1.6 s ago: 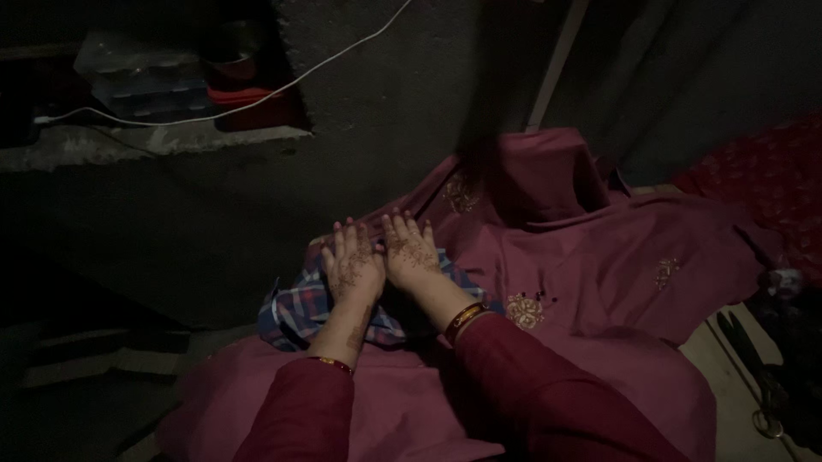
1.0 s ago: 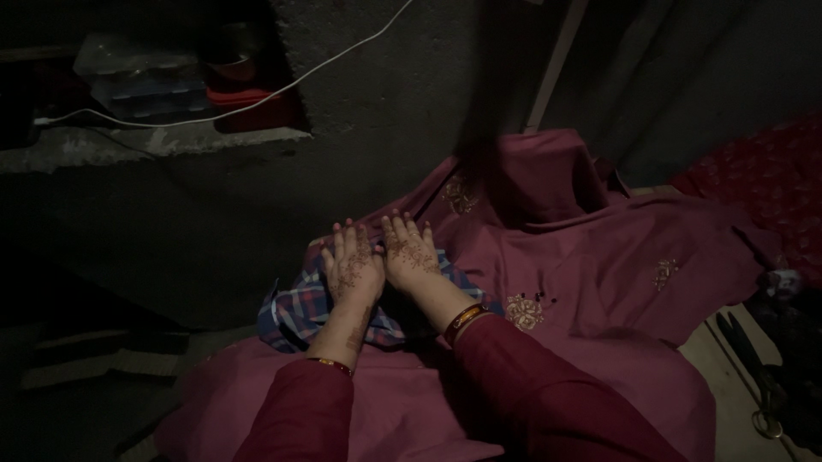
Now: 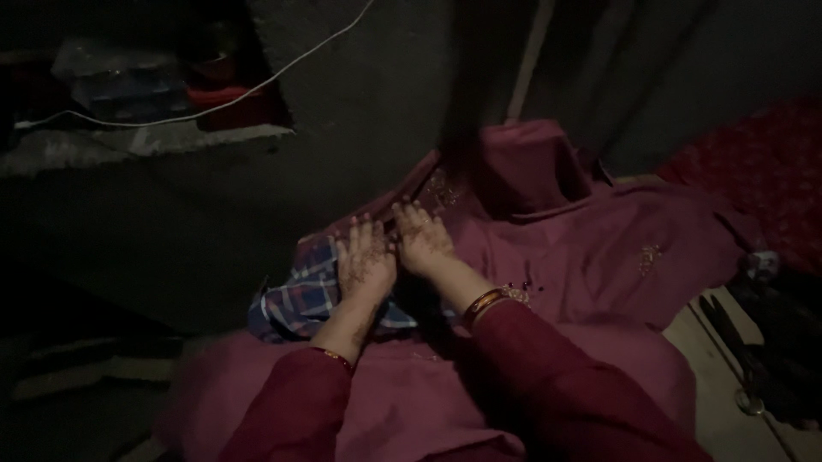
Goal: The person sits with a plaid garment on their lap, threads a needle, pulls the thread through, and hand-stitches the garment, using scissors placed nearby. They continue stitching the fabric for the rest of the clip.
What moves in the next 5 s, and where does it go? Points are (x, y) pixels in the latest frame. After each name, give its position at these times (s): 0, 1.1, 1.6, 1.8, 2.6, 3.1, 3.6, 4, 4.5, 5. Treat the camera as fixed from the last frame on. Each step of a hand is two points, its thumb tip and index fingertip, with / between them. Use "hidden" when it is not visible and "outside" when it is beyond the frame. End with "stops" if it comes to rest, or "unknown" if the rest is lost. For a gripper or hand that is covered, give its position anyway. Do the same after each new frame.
white thread spool: hidden hidden (435, 228) (427, 226) (427, 237) (429, 237) (439, 249) (435, 275) stops
left hand: (392, 241)/(378, 210) (412, 244)/(400, 222) (426, 239)/(423, 220) (419, 237)/(413, 222) (408, 250)/(409, 238) (407, 252)/(401, 238) (398, 238)/(400, 236) (415, 250)/(411, 247) (413, 248)/(423, 224) (403, 241)/(401, 232)
right hand: (387, 239)/(392, 194) (441, 299)/(437, 286) (451, 228)/(446, 215) (449, 229)/(442, 211) (437, 241)/(437, 233) (441, 238)/(438, 231) (454, 241)/(450, 239) (429, 245)/(425, 240) (426, 240)/(429, 229) (443, 236)/(445, 235)

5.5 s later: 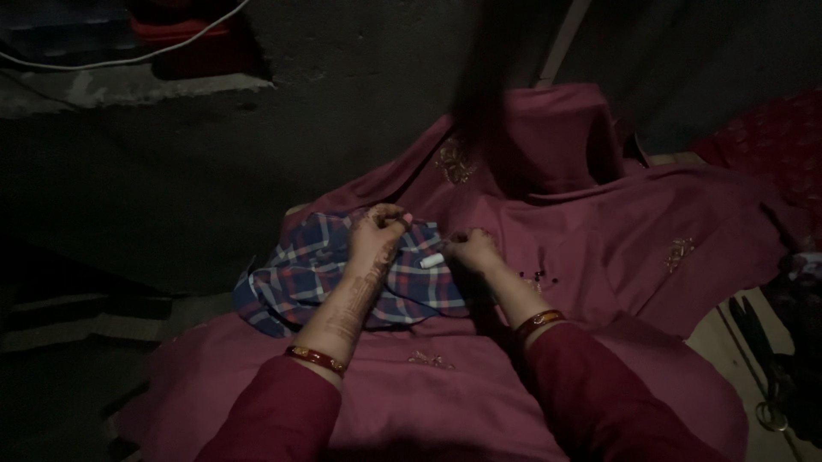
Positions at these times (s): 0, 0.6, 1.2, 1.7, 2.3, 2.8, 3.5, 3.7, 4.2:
left hand: (409, 218)/(406, 209) (423, 215)/(421, 202) (416, 209)/(416, 203) (421, 215)/(420, 208) (429, 219)/(428, 211) (425, 221)/(424, 211) stops
right hand: (436, 240)/(454, 228) (464, 198)/(458, 197) (438, 213)/(434, 205) (446, 213)/(438, 209) (438, 200)/(435, 199) stops

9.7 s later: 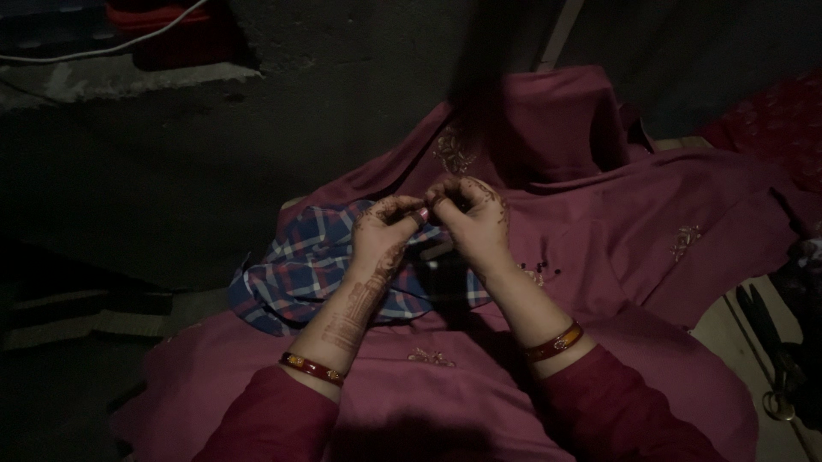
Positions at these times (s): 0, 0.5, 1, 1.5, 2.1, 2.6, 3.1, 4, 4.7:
left hand: (421, 216)/(422, 206) (422, 213)/(422, 203) (423, 210)/(423, 202) (417, 215)/(419, 204) (412, 211)/(415, 199) (417, 206)/(417, 195) (412, 208)/(410, 190) (410, 212)/(411, 208) (419, 211)/(420, 201)
right hand: (437, 196)/(432, 196) (433, 195)/(433, 195) (433, 195)/(430, 193) (428, 198)/(429, 192) (421, 210)/(429, 175) (434, 195)/(433, 184) (431, 206)/(428, 199) (425, 210)/(427, 208) (435, 198)/(431, 194)

